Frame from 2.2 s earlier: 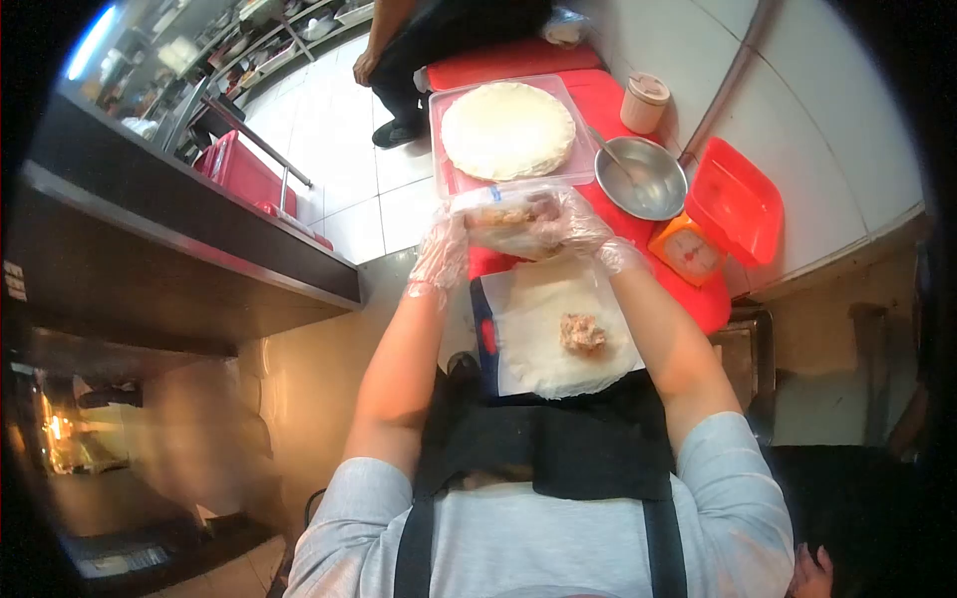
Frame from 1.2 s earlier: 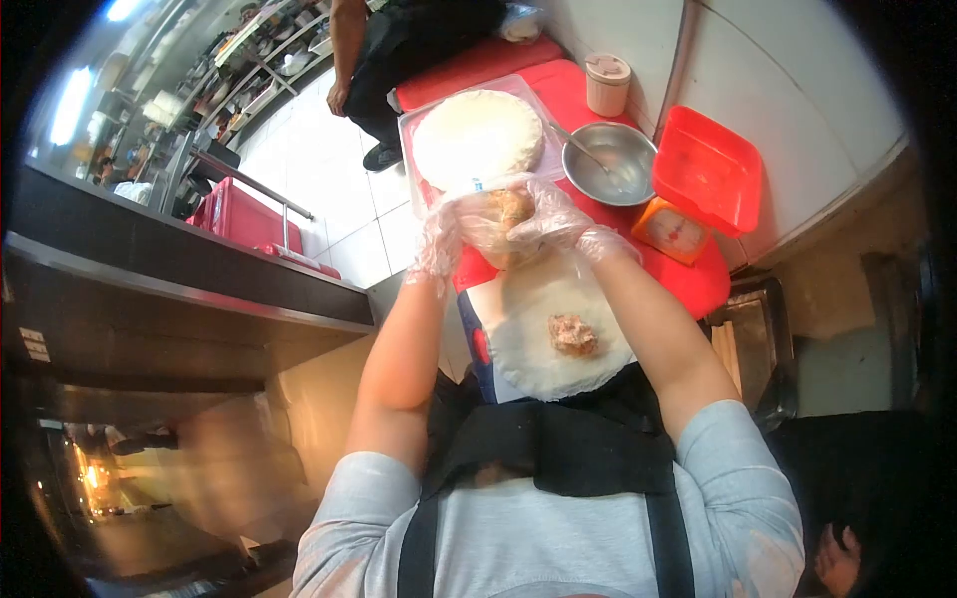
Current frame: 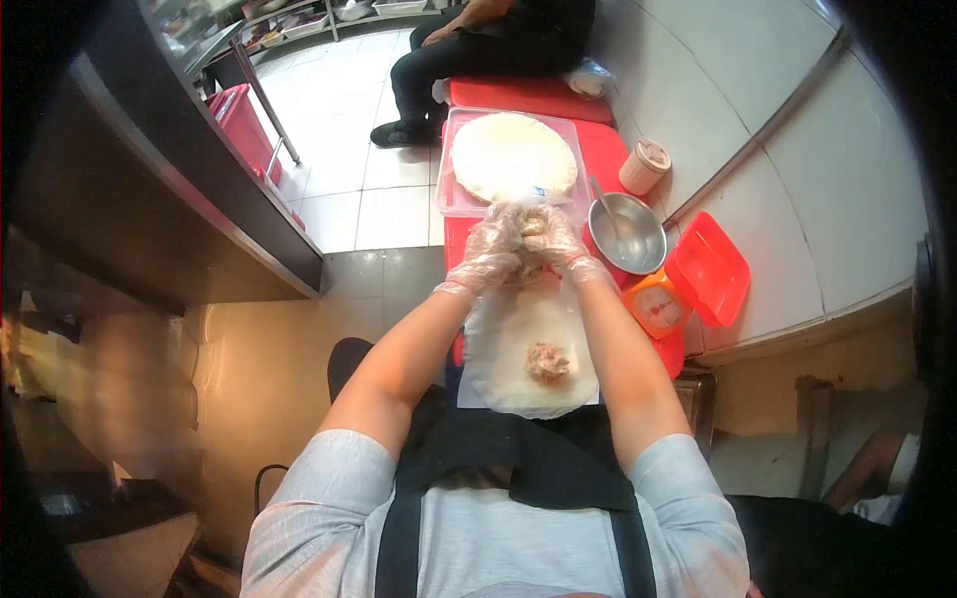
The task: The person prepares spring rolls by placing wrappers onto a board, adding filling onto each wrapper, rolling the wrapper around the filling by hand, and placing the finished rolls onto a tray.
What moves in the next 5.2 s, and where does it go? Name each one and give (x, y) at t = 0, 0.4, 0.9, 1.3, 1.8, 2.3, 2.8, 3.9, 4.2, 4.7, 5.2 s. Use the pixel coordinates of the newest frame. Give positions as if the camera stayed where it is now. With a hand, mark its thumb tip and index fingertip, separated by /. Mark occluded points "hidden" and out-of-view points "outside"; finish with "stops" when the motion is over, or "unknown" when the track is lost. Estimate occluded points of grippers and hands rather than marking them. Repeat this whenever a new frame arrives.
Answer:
lump of minced filling: (532, 226) (569, 189) (705, 258) (701, 267) stops
left hand: (522, 255)/(521, 210) (521, 247)/(513, 209) (476, 329)/(462, 289) (481, 334)/(462, 299) (487, 336)/(468, 302) (486, 336)/(468, 302) (489, 339)/(469, 304) (488, 336)/(469, 302) (486, 337)/(470, 303) (513, 391)/(519, 333) (554, 392)/(552, 364)
right hand: (520, 240)/(520, 217) (552, 202)/(547, 188) (696, 264)/(703, 257) (728, 243)/(729, 240) (743, 267)/(745, 256) (692, 272)/(692, 257) (701, 251)/(701, 254) (579, 202)/(587, 181) (520, 229)/(526, 219) (529, 372)/(533, 356) (553, 378)/(548, 367)

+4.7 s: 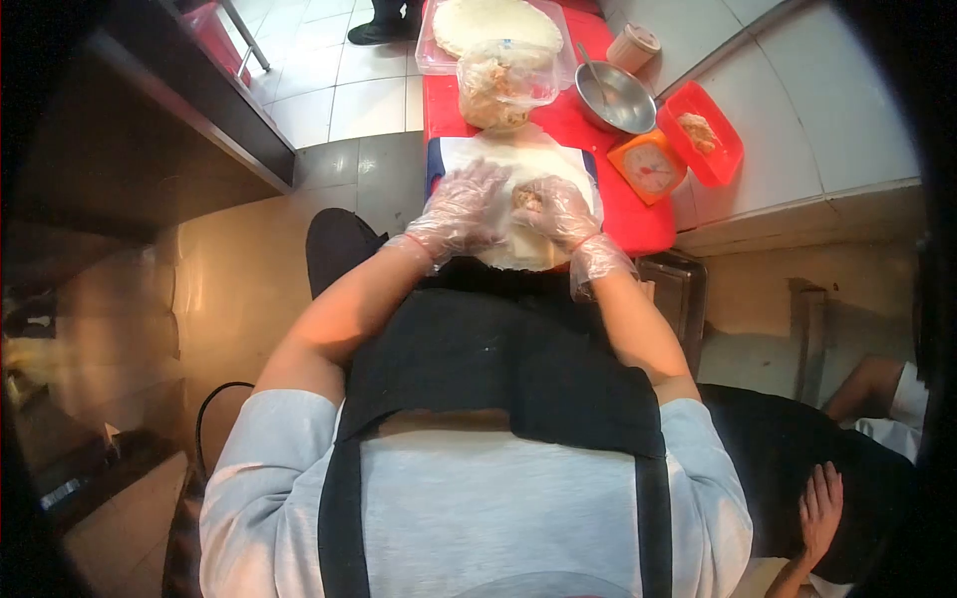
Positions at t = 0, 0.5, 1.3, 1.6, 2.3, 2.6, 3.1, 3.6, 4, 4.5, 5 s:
portion of minced filling: (528, 200) (541, 217) (531, 218) (529, 218) (522, 217) (519, 222) (495, 219) (493, 216) (491, 219) (488, 219) (499, 218)
left hand: (501, 234)/(506, 170) (545, 233)/(542, 204) (530, 235)/(527, 209) (522, 228)/(520, 213) (517, 222)/(512, 215) (508, 227)/(506, 217) (485, 222)/(487, 213) (490, 225)/(494, 210) (490, 228)/(493, 214) (486, 230)/(484, 199) (484, 227)/(485, 197)
right hand: (518, 215)/(521, 200) (544, 218)/(539, 205) (535, 226)/(533, 212) (536, 226)/(534, 215) (526, 221)/(524, 213) (525, 223)/(525, 210) (505, 221)/(507, 212) (497, 220)/(498, 209) (490, 215)/(496, 213) (491, 220)/(494, 206) (523, 232)/(522, 213)

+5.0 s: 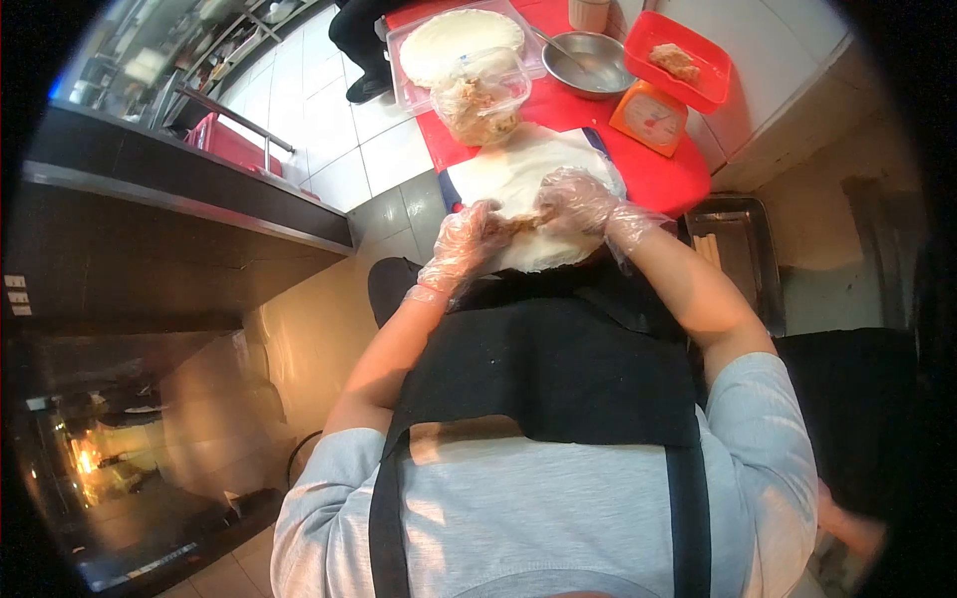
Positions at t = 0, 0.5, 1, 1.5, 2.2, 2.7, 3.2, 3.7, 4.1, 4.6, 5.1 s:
portion of minced filling: (520, 224) (531, 221) (539, 219) (550, 214) (575, 207) (579, 207) (585, 204) (581, 209) (582, 208) (560, 212) (547, 221)
left hand: (508, 237)/(499, 209) (505, 236)/(499, 202) (503, 238)/(498, 207) (511, 236)/(505, 202) (571, 212)/(569, 204) (579, 213)/(576, 206) (590, 205)/(584, 201) (574, 219)/(568, 208) (594, 207)/(586, 203) (538, 197)/(524, 166) (489, 188)/(474, 177)
right hand: (548, 229)/(543, 211) (564, 227)/(558, 207) (579, 219)/(575, 199) (608, 219)/(603, 186) (584, 216)/(581, 188) (591, 215)/(588, 201) (604, 208)/(600, 198) (602, 213)/(598, 198) (611, 206)/(604, 187) (611, 185)/(604, 169) (575, 165)/(576, 153)

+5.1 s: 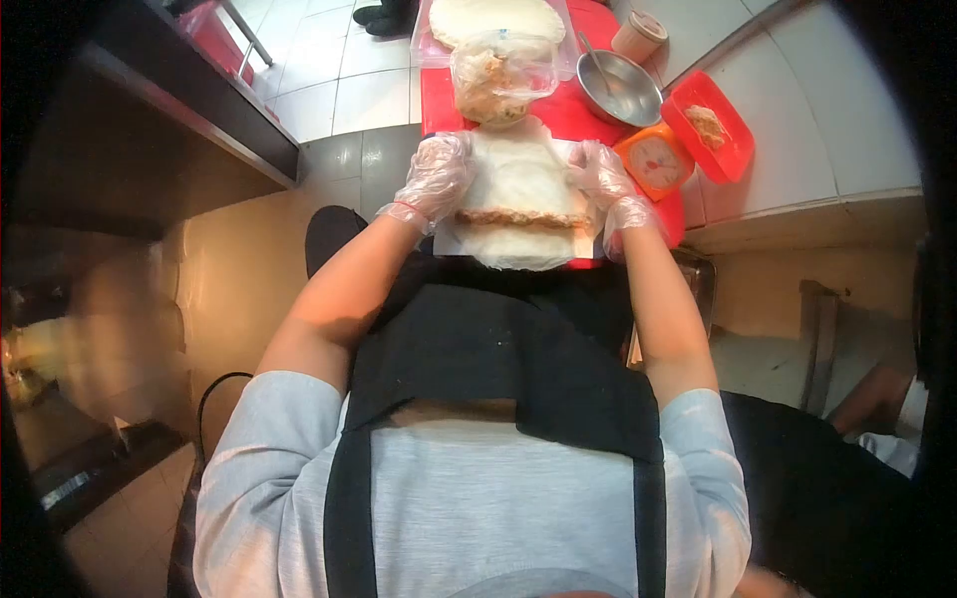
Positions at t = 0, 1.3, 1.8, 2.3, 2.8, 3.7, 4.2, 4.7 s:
thin white spring roll wrapper: (519, 196) (511, 188) (514, 176) stops
portion of minced filling: (519, 220) (506, 209) (487, 203) (473, 204) (461, 197) (480, 201) (522, 215) (535, 218)
left hand: (474, 168)/(462, 152) (495, 147)/(500, 126) (468, 210)/(480, 185) (466, 205)/(466, 196) (443, 192)/(443, 187) (466, 211)/(472, 186) (509, 214)/(521, 195) (527, 218)/(530, 212)
right hand: (567, 176)/(571, 165) (551, 155)/(547, 124) (502, 216)/(506, 202) (481, 206)/(481, 202) (470, 203)/(481, 197) (501, 218)/(510, 206) (535, 220)/(544, 210) (547, 220)/(547, 214)

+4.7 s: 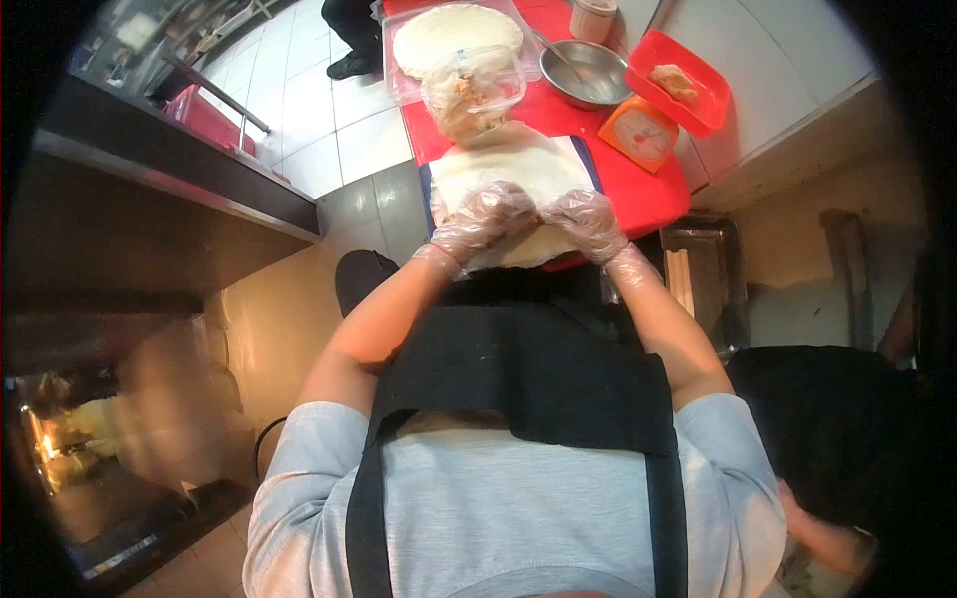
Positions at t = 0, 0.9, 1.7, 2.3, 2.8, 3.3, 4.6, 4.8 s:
portion of minced filling: (537, 218) (525, 219) (515, 215) (498, 212) (508, 216) (506, 222) hidden hidden
left hand: (528, 220)/(530, 214) (574, 225)/(580, 217) (508, 226)/(515, 204) (502, 222)/(499, 203) (503, 226)/(501, 201) (476, 229)/(478, 196) (485, 228)/(489, 218) (483, 244)/(483, 241)
right hand: (547, 218)/(546, 212) (571, 226)/(582, 213) (518, 217)/(527, 216) (509, 216)/(515, 211) (517, 222)/(513, 212) (542, 228)/(542, 208) (547, 225)/(544, 211) (551, 237)/(549, 229)

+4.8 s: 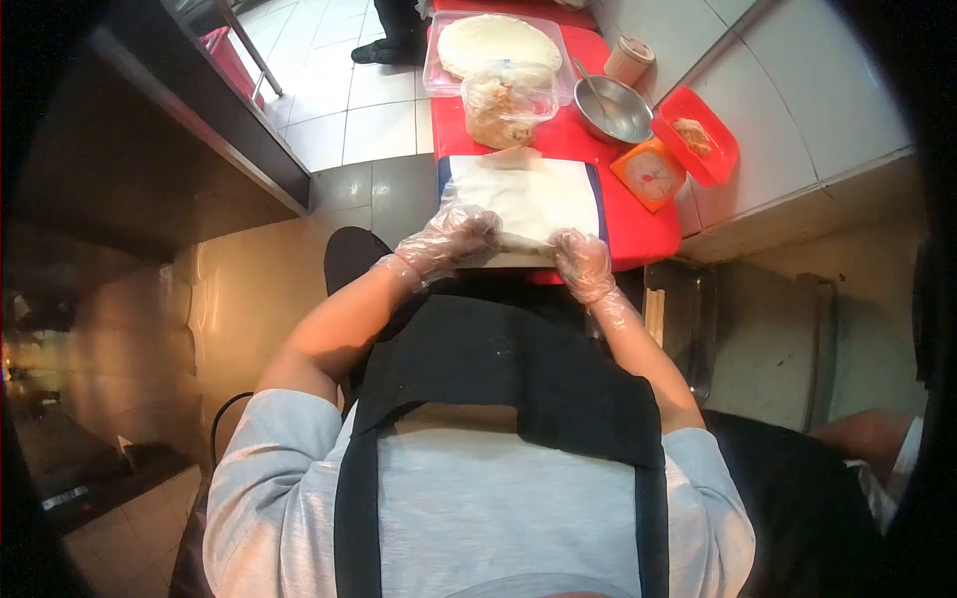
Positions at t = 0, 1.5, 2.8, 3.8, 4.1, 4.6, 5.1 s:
left hand: (489, 243)/(489, 241) (471, 201)/(474, 193) (490, 183)/(506, 173) (514, 191)/(537, 182) (513, 190)/(538, 179) (513, 188)/(537, 182) (516, 189)/(526, 181)
right hand: (554, 250)/(554, 243) (490, 241)/(489, 223) (457, 237)/(462, 224) (516, 241)/(513, 227) (490, 241)/(491, 228) (529, 243)/(529, 198) (553, 250)/(558, 199)

